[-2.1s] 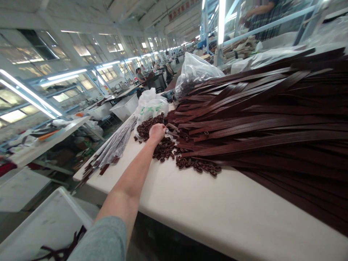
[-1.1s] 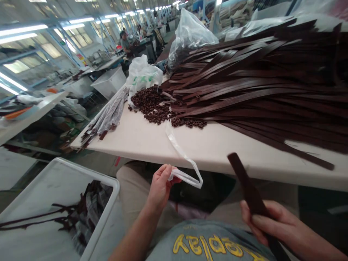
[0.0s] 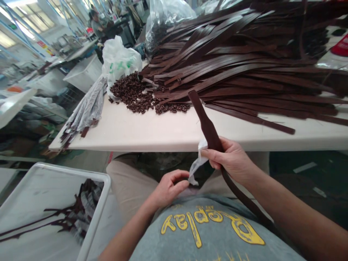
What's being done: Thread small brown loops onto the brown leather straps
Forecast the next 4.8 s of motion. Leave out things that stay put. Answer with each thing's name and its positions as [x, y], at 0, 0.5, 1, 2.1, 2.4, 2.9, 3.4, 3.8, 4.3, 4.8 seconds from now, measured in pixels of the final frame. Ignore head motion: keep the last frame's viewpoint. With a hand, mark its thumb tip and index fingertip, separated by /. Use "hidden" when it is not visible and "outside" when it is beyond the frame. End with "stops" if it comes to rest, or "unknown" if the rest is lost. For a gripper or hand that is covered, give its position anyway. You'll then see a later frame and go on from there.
translucent white plastic sleeve: [200, 157] [196, 144] [184, 151] [171, 157] [214, 152] [183, 181] [180, 176] [181, 176] [183, 178] [177, 173]
brown leather strap: [219, 152] [214, 149] [194, 144] [180, 167] [187, 171] [186, 166] [186, 161] stops
left hand: [190, 182]/[193, 179] [186, 162]/[166, 142] [196, 173]/[191, 167] [156, 182]/[161, 186] [172, 174]/[175, 174] [182, 177]/[186, 179] [180, 173]/[188, 179] [183, 183]/[189, 183] [188, 195]/[191, 189] [179, 177]/[181, 181]
right hand: [200, 151]/[205, 151] [192, 150]/[197, 150] [182, 149]/[186, 150] [176, 173]/[179, 178] [181, 179]/[182, 181] [179, 174]/[181, 168] [179, 170]/[180, 164] [180, 171]/[179, 165] [179, 170]/[177, 164] [181, 166]/[179, 163]

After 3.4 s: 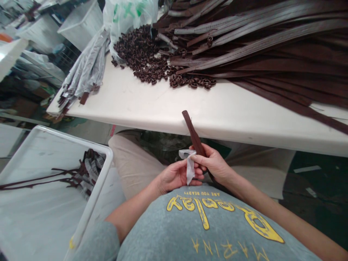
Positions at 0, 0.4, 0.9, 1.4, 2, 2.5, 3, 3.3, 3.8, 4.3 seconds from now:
translucent white plastic sleeve: [189, 162] [190, 163] [192, 165] [186, 158] [175, 140] [183, 145] [187, 154] [182, 155] [176, 155] [179, 156]
brown leather strap: [199, 148] [198, 147] [196, 145] [198, 146] [212, 167] [200, 160] [207, 168] [208, 171] [206, 173] [205, 174]
left hand: [189, 159]/[198, 167] [193, 171]/[197, 170] [197, 184]/[199, 177] [189, 164]/[189, 167] [177, 141]/[176, 146] [193, 153]/[192, 155] [199, 164]/[197, 162] [178, 149]/[180, 148] [178, 154]/[180, 152] [183, 160]/[186, 155]
right hand: [190, 156]/[190, 149] [190, 157]/[189, 150] [189, 156]/[187, 148] [191, 151]/[189, 149] [220, 174]/[223, 185] [200, 163]/[204, 173] [205, 168]/[214, 181] [206, 172]/[214, 184] [204, 172]/[212, 183] [203, 172]/[211, 183]

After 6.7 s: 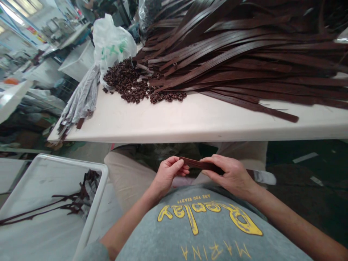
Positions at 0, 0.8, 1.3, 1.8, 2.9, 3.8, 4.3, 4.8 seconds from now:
brown leather strap: [207, 166] [189, 163] [194, 169] [208, 164] [217, 164] [203, 154] [202, 158] [198, 162]
small brown loop: hidden hidden hidden hidden [181, 92] [177, 148] [184, 154] [175, 154]
left hand: [185, 160]/[185, 163] [189, 163]/[188, 165] [193, 173]/[188, 167] [190, 142]/[188, 141] [181, 88]/[174, 91] [180, 153]/[179, 145] [184, 157]/[185, 151] [180, 157]/[182, 154]
right hand: [204, 169]/[199, 163] [194, 164]/[190, 164] unknown

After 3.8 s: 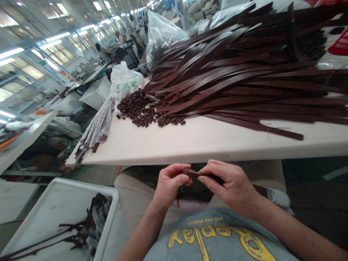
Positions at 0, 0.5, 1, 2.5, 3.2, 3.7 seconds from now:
translucent white plastic sleeve: [278, 197] [278, 200] [276, 202] hidden hidden [185, 192]
brown leather strap: [212, 177] [212, 180] [209, 185] [208, 185] [200, 180] [168, 182]
small brown loop: [186, 171] [194, 176] [185, 177] [192, 180] [192, 177] [140, 168]
left hand: [190, 176]/[188, 167] [194, 180]/[195, 173] [190, 180]/[191, 176] [196, 185]/[196, 178] [191, 176]/[195, 170] [137, 165]/[143, 164]
right hand: [201, 175]/[198, 180] [201, 179]/[198, 181] [203, 185]/[203, 186] [206, 189]/[207, 189] [199, 184]/[200, 181] [210, 186]/[201, 178]

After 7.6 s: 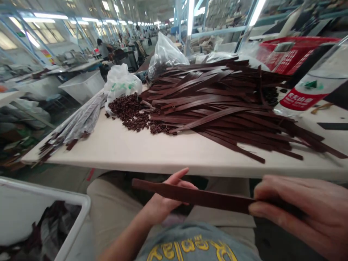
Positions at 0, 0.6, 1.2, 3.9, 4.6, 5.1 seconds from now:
brown leather strap: [206, 141] [218, 210] [195, 201] [199, 188] [193, 188] [193, 190]
small brown loop: hidden hidden hidden [157, 143] [173, 179] [180, 187]
left hand: [185, 193]/[186, 170] [168, 194]/[168, 185] [181, 192]/[178, 180] [159, 145]/[155, 143] [175, 185]/[174, 177] [181, 190]/[179, 182]

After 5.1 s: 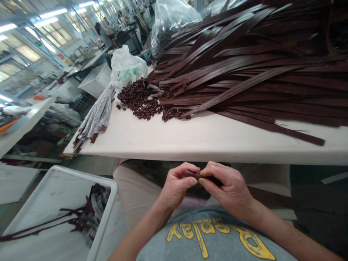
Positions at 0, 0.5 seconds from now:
small brown loop: [197, 175] [181, 169]
left hand: [198, 180]/[196, 170] [184, 170]/[184, 167]

